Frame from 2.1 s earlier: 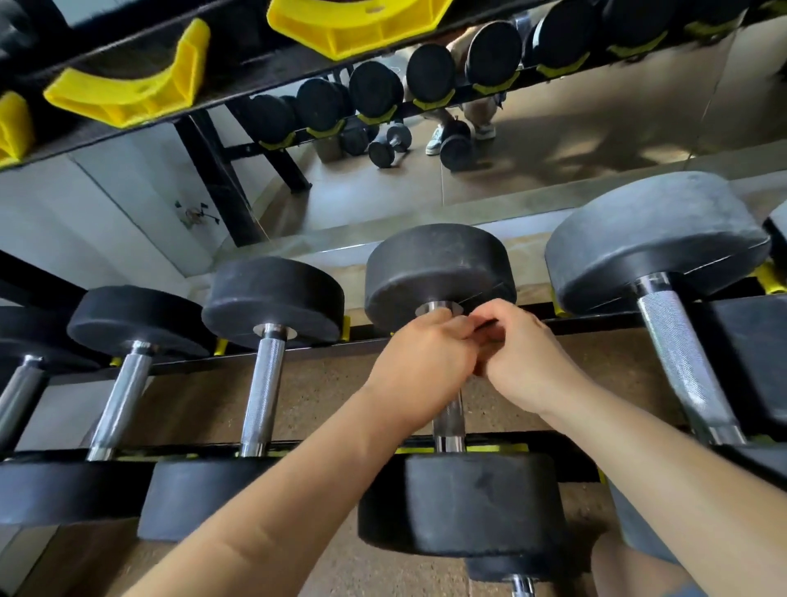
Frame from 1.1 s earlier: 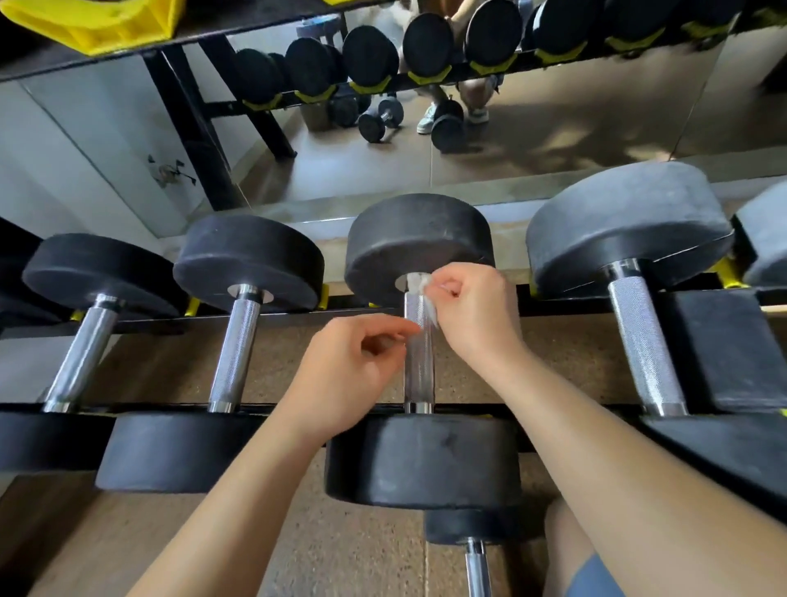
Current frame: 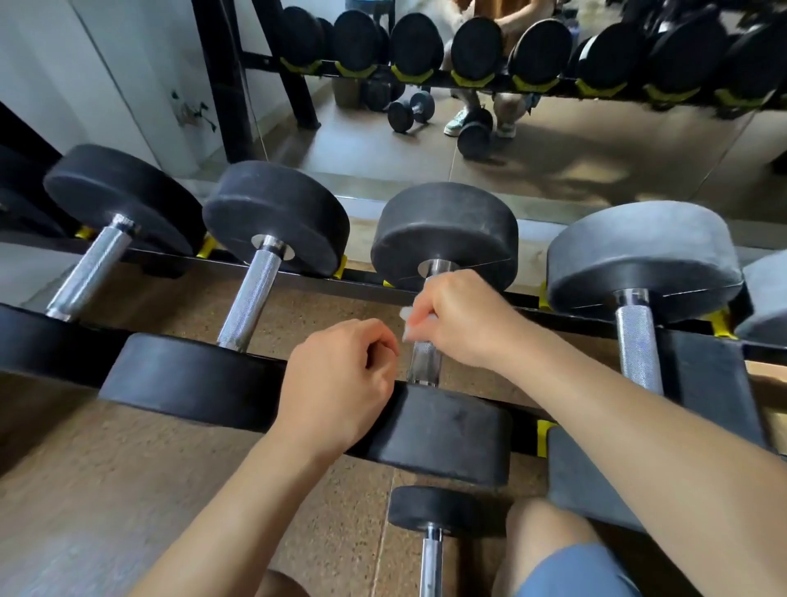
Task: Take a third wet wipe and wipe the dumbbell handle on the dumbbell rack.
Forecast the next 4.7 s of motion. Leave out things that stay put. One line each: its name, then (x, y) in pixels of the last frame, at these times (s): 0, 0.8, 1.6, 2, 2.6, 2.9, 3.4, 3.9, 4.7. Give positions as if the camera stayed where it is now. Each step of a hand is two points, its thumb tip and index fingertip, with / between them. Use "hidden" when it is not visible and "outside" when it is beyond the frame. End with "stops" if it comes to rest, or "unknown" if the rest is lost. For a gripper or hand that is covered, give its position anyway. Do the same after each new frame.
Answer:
white wet wipe: (409, 320) (413, 285) (400, 305) (373, 282) (256, 289) (259, 261) (268, 255) (277, 257) (245, 257)
left hand: (377, 346)/(392, 354) (419, 293)/(417, 295) (383, 285)/(396, 273) (366, 270)/(357, 282) (240, 282)/(235, 277) (247, 240)/(252, 240) (268, 239)/(256, 262) (259, 272)/(277, 275) (241, 266)/(233, 250)
right hand: (406, 331)/(401, 339) (418, 305)/(410, 297) (405, 318)/(392, 293) (379, 262)/(358, 264) (270, 279)/(267, 279) (275, 264)/(264, 272) (285, 261)/(268, 278) (284, 263)/(262, 273) (262, 252)/(257, 256)

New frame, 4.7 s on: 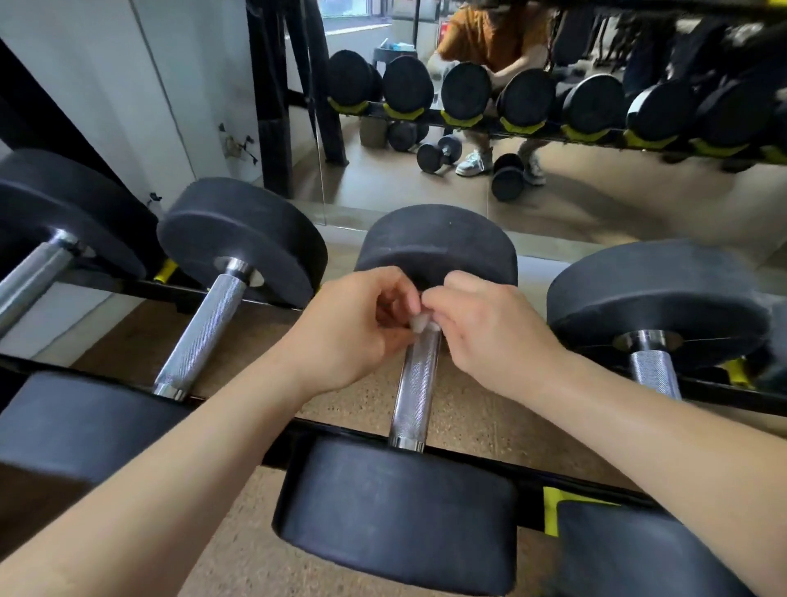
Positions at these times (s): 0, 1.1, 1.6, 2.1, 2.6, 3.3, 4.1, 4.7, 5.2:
white wet wipe: (421, 321) (408, 366) (406, 423) (395, 355) (399, 401) (423, 331) (430, 312) (435, 299) (448, 299)
left hand: (417, 333)/(418, 313) (483, 446)/(403, 366) (502, 436)/(371, 362) (487, 436)/(359, 361) (498, 426)/(361, 370) (457, 382)/(406, 357) (435, 309)/(422, 320) (431, 312)/(425, 320) (441, 328)/(433, 319)
right hand: (439, 315)/(429, 318) (429, 365)/(427, 372) (425, 424)/(419, 427) (393, 345)/(397, 355) (420, 391)/(408, 397) (440, 331)/(425, 336) (460, 320)/(444, 312) (463, 307)/(448, 319) (462, 297)/(468, 351)

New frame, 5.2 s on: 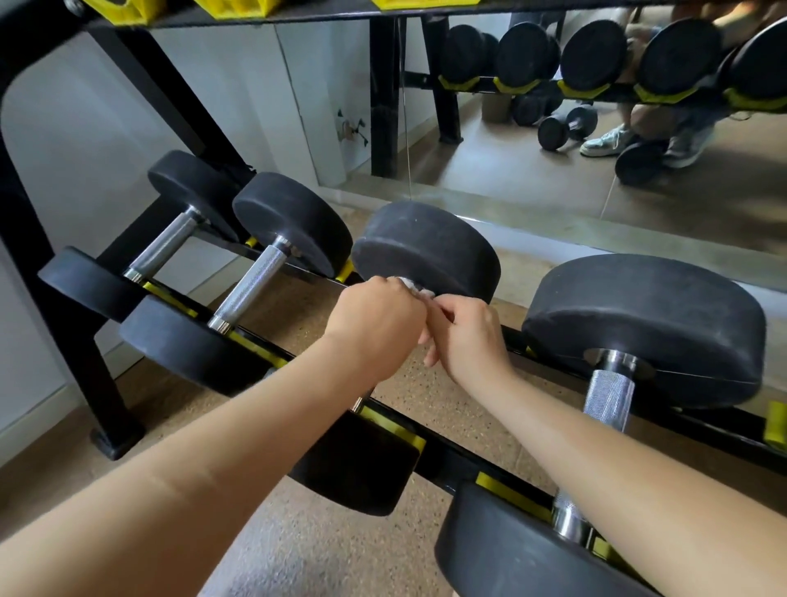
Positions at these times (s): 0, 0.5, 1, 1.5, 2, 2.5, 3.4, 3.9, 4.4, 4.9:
white wet wipe: (416, 288) (390, 312) (363, 337) (360, 342) (369, 324) (373, 327) (402, 335) (406, 317) (404, 321) (401, 300)
left hand: (404, 311)/(408, 303) (396, 292)/(388, 293) (341, 353)/(359, 353) (331, 355)/(340, 341) (331, 358)/(352, 333) (361, 357)/(365, 345) (401, 324)/(396, 321) (395, 297)/(403, 305) (398, 300)/(393, 310) (391, 283)/(397, 290)
right hand: (424, 288)/(423, 336) (423, 321)/(418, 309) (376, 356)/(356, 358) (380, 337)/(380, 342) (391, 318)/(385, 324) (388, 320)/(381, 322) (401, 339)/(399, 331) (409, 326)/(409, 329) (407, 316)/(404, 323) (407, 298)/(409, 301)

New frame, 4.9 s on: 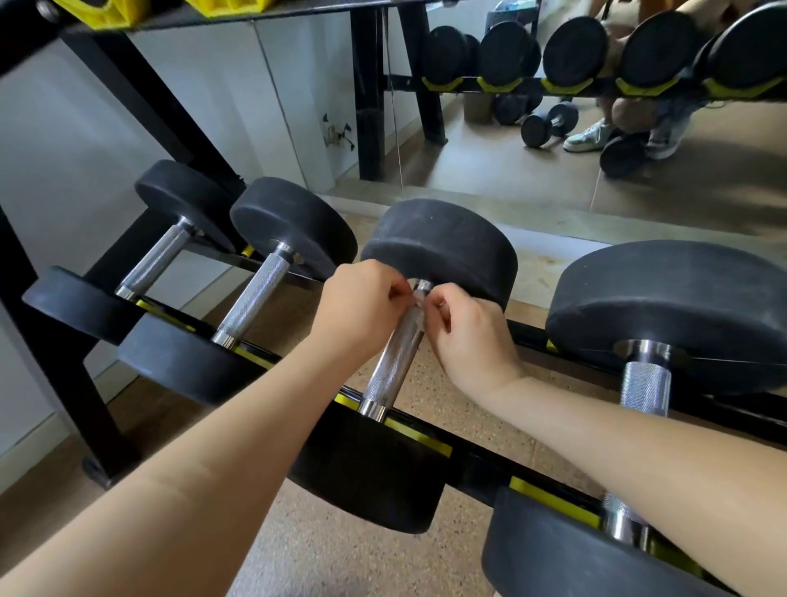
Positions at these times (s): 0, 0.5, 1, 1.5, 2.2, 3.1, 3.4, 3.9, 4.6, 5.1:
white wet wipe: (418, 302) (419, 288) (415, 286) (421, 302) (378, 384) (381, 383) (385, 403) (380, 405) (370, 389) (363, 393)
left hand: (406, 285)/(412, 292) (429, 284)/(419, 301) (439, 315)/(419, 283) (424, 294)/(419, 303) (370, 353)/(384, 357) (368, 368)/(360, 360) (388, 439)/(334, 341) (386, 453)/(326, 337) (390, 455)/(314, 338) (417, 447)/(322, 339)
right hand: (424, 299)/(426, 303) (469, 325)/(447, 311) (463, 322)/(443, 307) (432, 307)/(430, 305) (385, 364)/(379, 363) (387, 359)/(370, 350) (406, 401)/(389, 401) (385, 393)/(394, 396) (378, 393)/(368, 385) (371, 397)/(374, 399)

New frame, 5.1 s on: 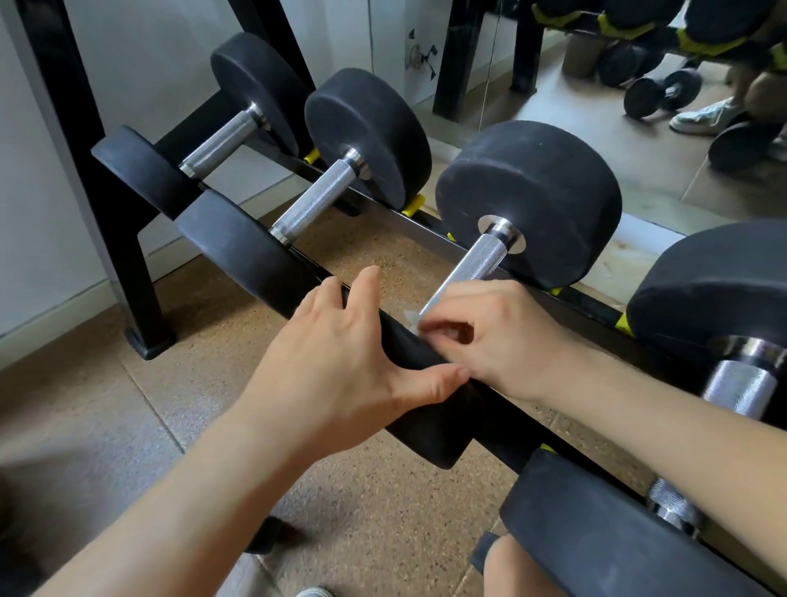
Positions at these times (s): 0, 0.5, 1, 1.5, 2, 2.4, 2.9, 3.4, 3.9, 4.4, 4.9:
white wet wipe: (414, 321) (431, 326) (421, 334) (411, 322) (415, 312) (418, 323) (449, 288) (449, 304) (464, 275) (479, 247) (493, 219)
left hand: (475, 385)/(386, 254) (475, 385)/(395, 260) (475, 377)/(396, 253) (407, 291)/(407, 261) (414, 284)/(368, 277) (400, 282)/(384, 282) (390, 279)/(404, 296) (465, 321)/(459, 298) (496, 207)/(488, 216) (488, 212)/(488, 222) (467, 213)/(472, 224)
right hand: (424, 327)/(423, 331) (431, 326)/(434, 332) (434, 325)/(437, 328) (422, 322)/(426, 326) (415, 303)/(431, 315) (425, 325)/(443, 331) (446, 266)/(462, 288) (455, 284)/(448, 289) (517, 261)/(502, 221) (517, 276)/(497, 220) (513, 252)/(486, 193)

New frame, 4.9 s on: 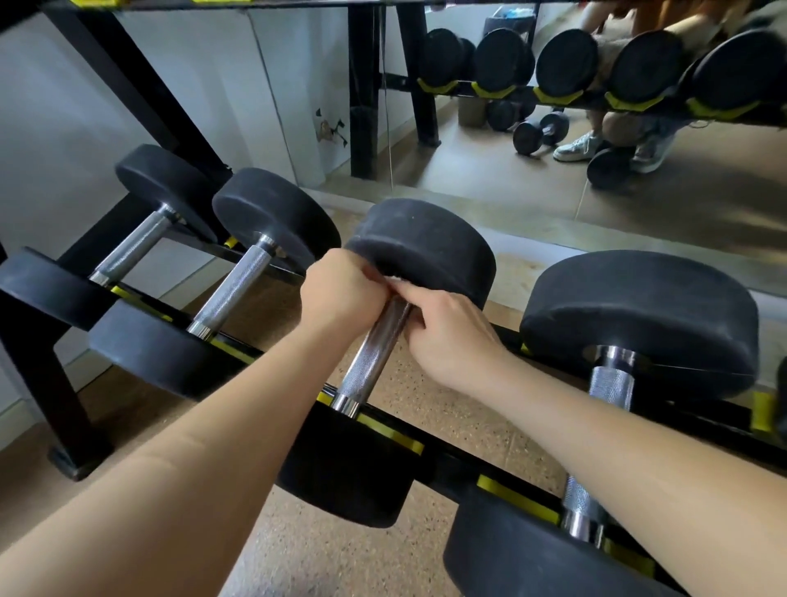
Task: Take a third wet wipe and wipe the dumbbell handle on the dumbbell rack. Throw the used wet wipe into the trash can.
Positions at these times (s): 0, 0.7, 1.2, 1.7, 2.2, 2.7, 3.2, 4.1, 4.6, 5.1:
white wet wipe: (393, 281) (407, 295) (417, 306) (400, 325) (400, 300) (368, 370) (350, 344) (258, 262) hidden hidden
left hand: (372, 278)/(379, 285) (401, 296)/(402, 303) (408, 286)/(413, 296) (381, 342)/(388, 335) (387, 298)/(392, 295) (336, 376)/(348, 382) (377, 357)/(374, 337) (250, 277)/(253, 266) unknown
right hand: (413, 307)/(381, 261) (444, 331)/(414, 306) (437, 323)/(411, 306) (405, 327)/(400, 332) (412, 308)/(410, 309) (383, 356)/(374, 356) (367, 353)/(357, 338) (306, 291)/(301, 271) unknown

